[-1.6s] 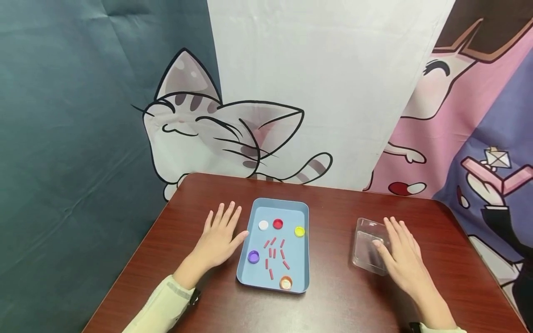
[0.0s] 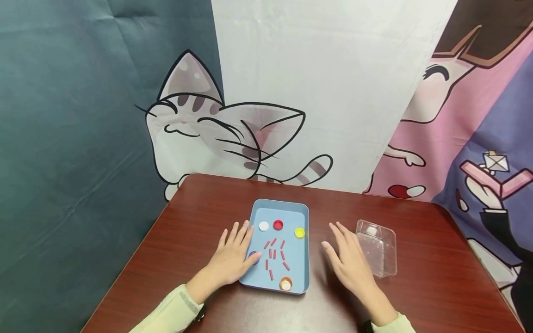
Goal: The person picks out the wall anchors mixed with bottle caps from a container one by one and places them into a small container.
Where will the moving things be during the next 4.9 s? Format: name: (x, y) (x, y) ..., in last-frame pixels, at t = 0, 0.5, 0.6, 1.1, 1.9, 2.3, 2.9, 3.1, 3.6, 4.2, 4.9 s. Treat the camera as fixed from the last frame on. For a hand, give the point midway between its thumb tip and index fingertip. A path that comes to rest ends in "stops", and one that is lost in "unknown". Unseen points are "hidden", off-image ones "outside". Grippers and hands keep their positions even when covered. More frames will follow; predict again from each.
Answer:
right hand: (327, 234) (317, 234) (315, 234) (302, 236) (287, 237) (283, 241) (282, 244) (282, 244) stops

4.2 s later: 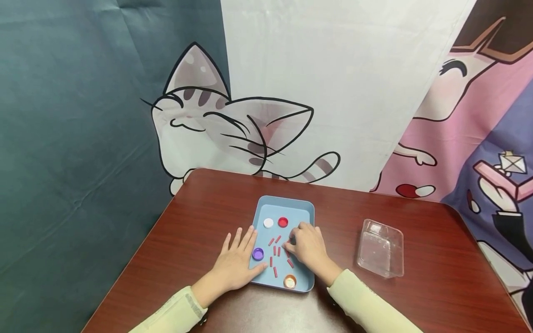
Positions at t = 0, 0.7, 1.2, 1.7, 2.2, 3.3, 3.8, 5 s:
red wall anchor: (289, 240) (290, 240) (295, 238) (308, 236) (322, 236) (352, 241) (370, 243) (388, 244)
right hand: (287, 245) (290, 245) (293, 242) (307, 241) (322, 241) (352, 246) (370, 247) (388, 250)

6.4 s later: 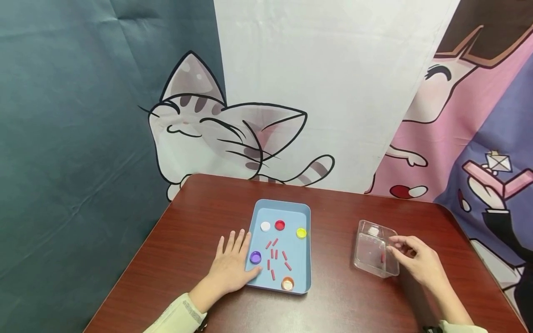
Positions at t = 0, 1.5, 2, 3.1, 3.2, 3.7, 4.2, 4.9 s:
right hand: (391, 248) (332, 245) (320, 246) (299, 248) (297, 249) (291, 253) (287, 254) (283, 258)

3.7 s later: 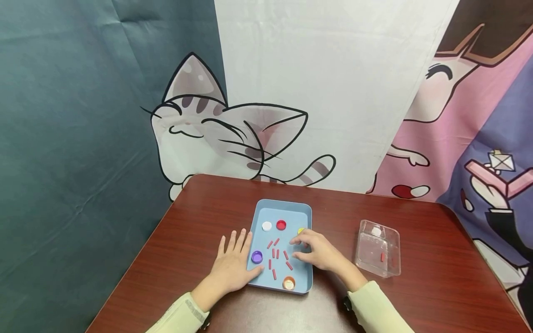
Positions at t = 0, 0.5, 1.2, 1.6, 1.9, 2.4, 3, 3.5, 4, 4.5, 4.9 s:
red wall anchor: (286, 255) (286, 255) (286, 255) (286, 255) (285, 254) (287, 253) (301, 244) (313, 243) (328, 240) (349, 239) (361, 238)
right hand: (292, 252) (288, 254) (284, 257) (284, 257) (284, 257) (286, 255) (301, 248) (313, 246) (330, 245) (351, 245) (363, 244)

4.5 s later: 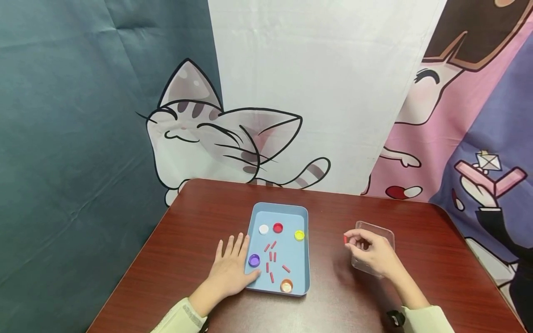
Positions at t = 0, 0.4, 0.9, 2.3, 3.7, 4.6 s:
red wall anchor: (345, 240) (357, 238) (370, 236) hidden (360, 247) (360, 247)
right hand: (347, 245) (359, 244) (373, 242) (342, 245) (300, 252) (282, 257)

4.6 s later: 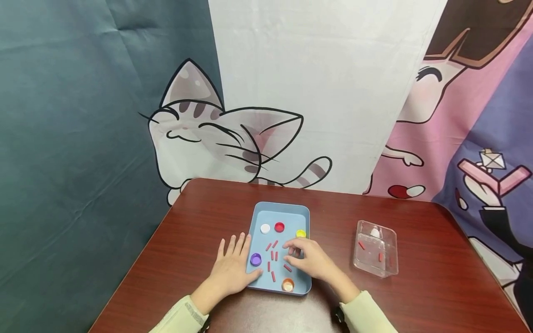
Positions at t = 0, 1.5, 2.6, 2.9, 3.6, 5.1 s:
red wall anchor: (277, 255) (277, 255) (281, 252) (289, 247) (306, 239) (355, 241)
right hand: (284, 256) (274, 260) (281, 257) (287, 253) (305, 246) (354, 246)

